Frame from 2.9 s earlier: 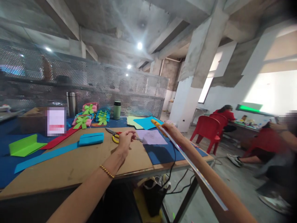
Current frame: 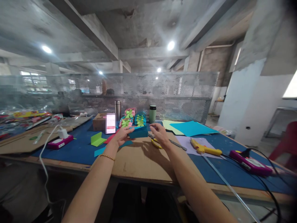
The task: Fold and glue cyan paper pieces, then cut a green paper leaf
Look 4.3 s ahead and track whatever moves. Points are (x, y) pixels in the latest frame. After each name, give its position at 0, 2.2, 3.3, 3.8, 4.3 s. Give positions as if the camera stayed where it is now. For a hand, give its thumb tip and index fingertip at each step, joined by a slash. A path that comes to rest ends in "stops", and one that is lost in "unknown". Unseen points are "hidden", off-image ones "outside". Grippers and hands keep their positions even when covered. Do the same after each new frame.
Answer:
folded cyan paper packet: (138, 133) (139, 136) (145, 147) (141, 146) hidden
long cyan paper strip: (103, 151) (103, 151) (103, 151) (117, 148) (140, 157)
red and yellow scissors: (156, 142) (156, 142) (156, 134) (165, 137) (165, 137)
left hand: (136, 129)/(136, 128) (137, 134)/(136, 131) (137, 138)/(139, 135) (115, 150)/(115, 151) (137, 162)/(142, 158)
right hand: (150, 127)/(149, 126) (144, 137)/(143, 131) (158, 136)/(161, 135) (141, 149)/(140, 144) unknown

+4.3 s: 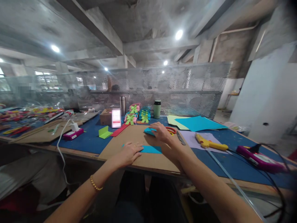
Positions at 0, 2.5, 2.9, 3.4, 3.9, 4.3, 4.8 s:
folded cyan paper packet: hidden (155, 133) (158, 133) (152, 132) (146, 132) stops
long cyan paper strip: (144, 149) (148, 159) (151, 159) (151, 159) (151, 160) (151, 155) (156, 159)
left hand: (141, 153)/(145, 150) (150, 133)/(151, 132) (152, 133)/(153, 135) (147, 134)/(149, 135) (145, 152)/(144, 150) (140, 155)/(142, 157) (146, 158)/(146, 161)

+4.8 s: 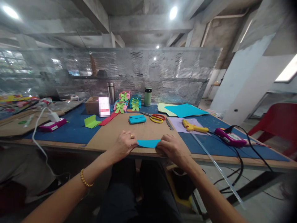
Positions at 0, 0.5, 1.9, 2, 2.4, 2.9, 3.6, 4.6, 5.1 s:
left hand: (137, 143)/(137, 146) (134, 141)/(132, 145) (132, 140)/(126, 144) (132, 140)/(126, 144) (132, 140)/(126, 144) (132, 140)/(125, 144) (128, 139)/(124, 141) (136, 143)/(146, 142) (154, 159)/(154, 143)
right hand: (158, 144)/(158, 149) (157, 142)/(159, 145) (159, 141)/(159, 142) (159, 141)/(159, 142) (159, 141)/(160, 142) (159, 142)/(159, 143) (159, 142)/(160, 143) (167, 143)/(164, 142) (172, 140)/(167, 138)

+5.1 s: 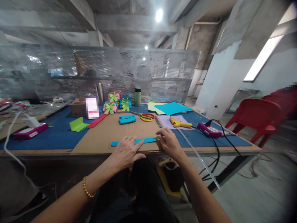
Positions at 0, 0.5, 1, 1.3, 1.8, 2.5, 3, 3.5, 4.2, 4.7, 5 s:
long cyan paper strip: (138, 141) (137, 141) (135, 140) (134, 141) (133, 141) (131, 141) (134, 141) (135, 141) (135, 141) (128, 142) (132, 142)
left hand: (144, 156)/(143, 141) (141, 156)/(143, 140) (137, 151)/(137, 140) (129, 152)/(126, 142) (123, 153)/(121, 142) (113, 154)/(112, 142) (137, 153)/(134, 143) (128, 151)/(127, 144) (132, 158)/(137, 141) (118, 157)/(119, 144) (123, 147)/(120, 146)
right hand: (160, 136)/(155, 135) (153, 152)/(155, 143) (137, 155)/(138, 140) (136, 154)/(137, 141) (139, 154)/(137, 140) (139, 153)/(137, 141) (142, 154)/(140, 143) (147, 151)/(149, 149) (147, 149)/(156, 147) (141, 150)/(143, 147) (148, 142)/(148, 146)

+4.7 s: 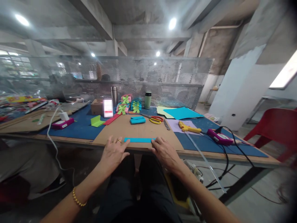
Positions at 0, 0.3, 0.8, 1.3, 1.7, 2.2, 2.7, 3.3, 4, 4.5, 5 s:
long cyan paper strip: (138, 140) (142, 140) (144, 139) (144, 138) (144, 138) (144, 138) (146, 138) (147, 138) (150, 139) (149, 136) (147, 140)
left hand: (129, 151)/(131, 140) (135, 144)/(132, 142) (136, 138)/(137, 140) (136, 136)/(137, 138) (138, 137)/(136, 137) (138, 137)/(136, 137) (138, 136)/(139, 135) (144, 141)/(153, 139) (144, 140)/(151, 138) (151, 138)/(151, 142) (155, 143)/(153, 147)
right hand: (150, 148)/(152, 146) (157, 142)/(156, 146) (154, 140)/(155, 142) (154, 135)/(154, 138) (153, 136)/(154, 137) (154, 136)/(153, 137) (159, 137)/(159, 137) (168, 135)/(163, 136) (160, 137)/(159, 139) (159, 133)/(161, 139) unknown

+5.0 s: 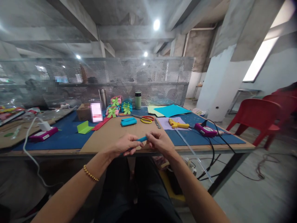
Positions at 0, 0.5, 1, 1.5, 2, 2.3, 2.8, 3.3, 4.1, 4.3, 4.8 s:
long cyan paper strip: (137, 141) (137, 143) (136, 144) (142, 141) (143, 143) (143, 143) (145, 144) (142, 145) (135, 155) (135, 158) (138, 155)
left hand: (144, 144)/(144, 148) (145, 137)/(146, 146) (145, 138)/(144, 147) (145, 139)/(141, 148) (146, 139)/(141, 147) (145, 140)/(144, 146) (145, 141)/(143, 148) (145, 142)/(144, 149) (144, 144)/(145, 154) (144, 147)/(146, 156) (141, 154)/(145, 165)

